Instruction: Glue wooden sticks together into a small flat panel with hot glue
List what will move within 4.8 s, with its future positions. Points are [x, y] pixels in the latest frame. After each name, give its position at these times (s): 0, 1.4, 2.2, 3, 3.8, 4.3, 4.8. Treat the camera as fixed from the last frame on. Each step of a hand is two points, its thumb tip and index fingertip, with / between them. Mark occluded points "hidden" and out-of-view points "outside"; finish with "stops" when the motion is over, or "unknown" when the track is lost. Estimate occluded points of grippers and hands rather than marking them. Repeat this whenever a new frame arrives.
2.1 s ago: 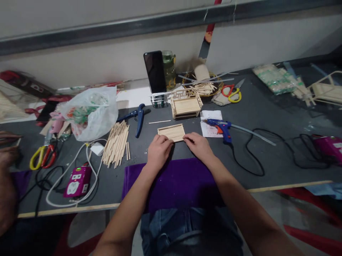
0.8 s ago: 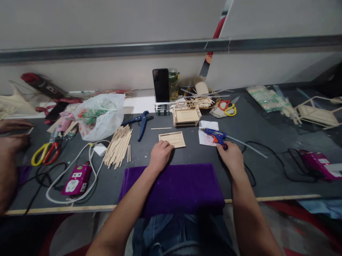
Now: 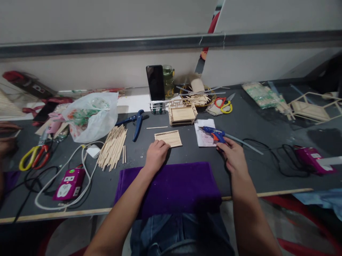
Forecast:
blue hot glue gun: [215, 134] [229, 132] [201, 149] [200, 149] [196, 152] [171, 154] [170, 153]
single wooden stick: [173, 143] [172, 143] [145, 135] [148, 135] [146, 134] [141, 136] [142, 136]
left hand: [168, 147]/[170, 148] [168, 147]/[170, 148] [147, 138]/[147, 136] [150, 139]/[150, 137] [149, 138]/[147, 136] [144, 137]/[144, 136] [145, 138]/[144, 136]
right hand: [216, 143]/[220, 137] [217, 145]/[224, 137] [196, 155]/[198, 155] [196, 154]/[198, 155] [191, 158]/[193, 158] [169, 158]/[172, 155] [168, 158]/[171, 154]

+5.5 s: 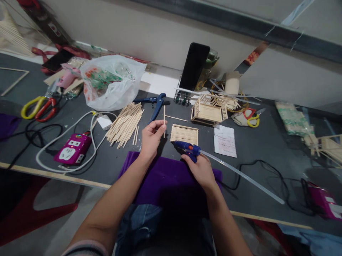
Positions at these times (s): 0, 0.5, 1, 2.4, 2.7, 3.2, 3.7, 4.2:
blue hot glue gun: [188, 149] [188, 149] [187, 149] [227, 146] [241, 146] stops
single wooden stick: [165, 122] [164, 122] [165, 121] [174, 127] [182, 138] [190, 142] [184, 144] [181, 142]
left hand: [168, 125]/[166, 123] [168, 125]/[166, 122] [167, 125]/[166, 122] [171, 130]/[176, 128] [176, 136]/[181, 135] [181, 141]/[185, 140] [169, 127]/[169, 129] [169, 139]/[168, 141]
right hand: [183, 154]/[184, 150] [183, 154]/[185, 150] [183, 153]/[185, 150] [222, 151]/[222, 152] [237, 147]/[236, 150] [205, 147]/[199, 145] [193, 141]/[191, 141] [192, 141]/[190, 142]

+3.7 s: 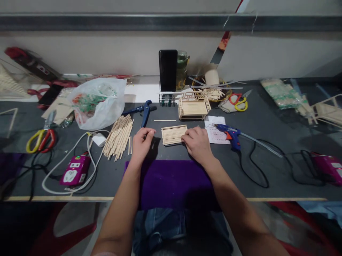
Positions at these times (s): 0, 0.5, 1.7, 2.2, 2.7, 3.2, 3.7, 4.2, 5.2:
left hand: [156, 132]/[158, 134] [161, 142]/[161, 144] [161, 143]/[162, 145] [162, 143]/[162, 145] [162, 142]/[162, 145] [161, 142]/[161, 144] [162, 145]/[163, 140] [165, 137]/[162, 136] [165, 133]/[162, 129]
right hand: [182, 139]/[182, 140] [182, 139]/[181, 141] [195, 139]/[191, 139] [194, 139]/[190, 140] [194, 140]/[190, 141] [194, 140]/[190, 139] [193, 142]/[189, 138] [195, 135]/[192, 136] [193, 132]/[193, 130]

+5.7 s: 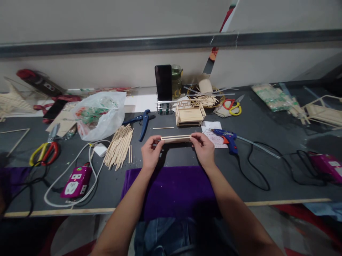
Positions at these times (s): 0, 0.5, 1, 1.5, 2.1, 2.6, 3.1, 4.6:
left hand: [164, 141]/[162, 138] [164, 141]/[162, 138] [164, 141]/[162, 138] [164, 140]/[162, 138] [162, 141]/[159, 137] [161, 143]/[162, 138] [161, 145]/[163, 143] [162, 150]/[164, 150]
right hand: [191, 138]/[191, 136] [192, 138]/[191, 136] [192, 137]/[191, 136] [192, 137]/[192, 135] [193, 138]/[195, 134] [196, 139]/[195, 134] [198, 145]/[192, 137] [199, 148]/[191, 148]

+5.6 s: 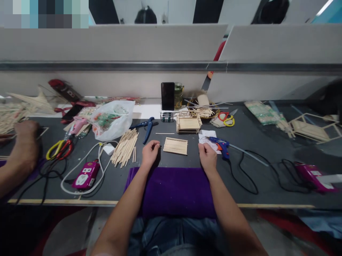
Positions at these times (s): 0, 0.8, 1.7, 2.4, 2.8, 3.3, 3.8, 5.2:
flat wooden stick panel: [176, 146] [176, 146] [176, 145] [175, 147] [177, 153] [177, 148] [170, 138] [175, 148]
blue hot glue gun: [221, 145] [215, 140] [218, 146] [222, 145] [229, 143] [230, 143] [222, 152] [204, 132]
left hand: [158, 144]/[160, 144] [155, 144]/[157, 144] [166, 139]/[167, 137] [173, 143]/[175, 140] [174, 147]/[173, 146] [176, 145]/[172, 143] [168, 137]/[170, 132] [172, 141]/[177, 137]
right hand: [200, 145]/[199, 151] [219, 138]/[216, 142] [222, 149]/[223, 148] [226, 150]/[227, 147] [228, 145]/[230, 142] [224, 144]/[227, 143] [220, 154]/[222, 153] [196, 131]/[199, 131]

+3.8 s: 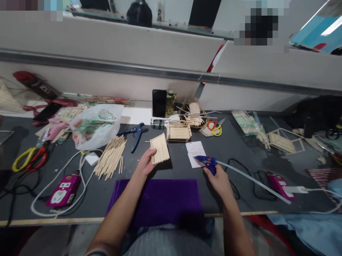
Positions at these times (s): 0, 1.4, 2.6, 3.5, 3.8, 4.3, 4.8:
flat wooden stick panel: [160, 149] [164, 162] [157, 147] [160, 153] stops
blue hot glue gun: [208, 162] [194, 146] [172, 135] [171, 138] stops
left hand: [158, 150]/[160, 143] [161, 157]/[167, 151] [145, 145]/[157, 138] [148, 145]/[167, 149] stops
right hand: [206, 167]/[208, 165] [185, 148]/[188, 147] [167, 141]/[169, 148] [167, 142]/[168, 145] stops

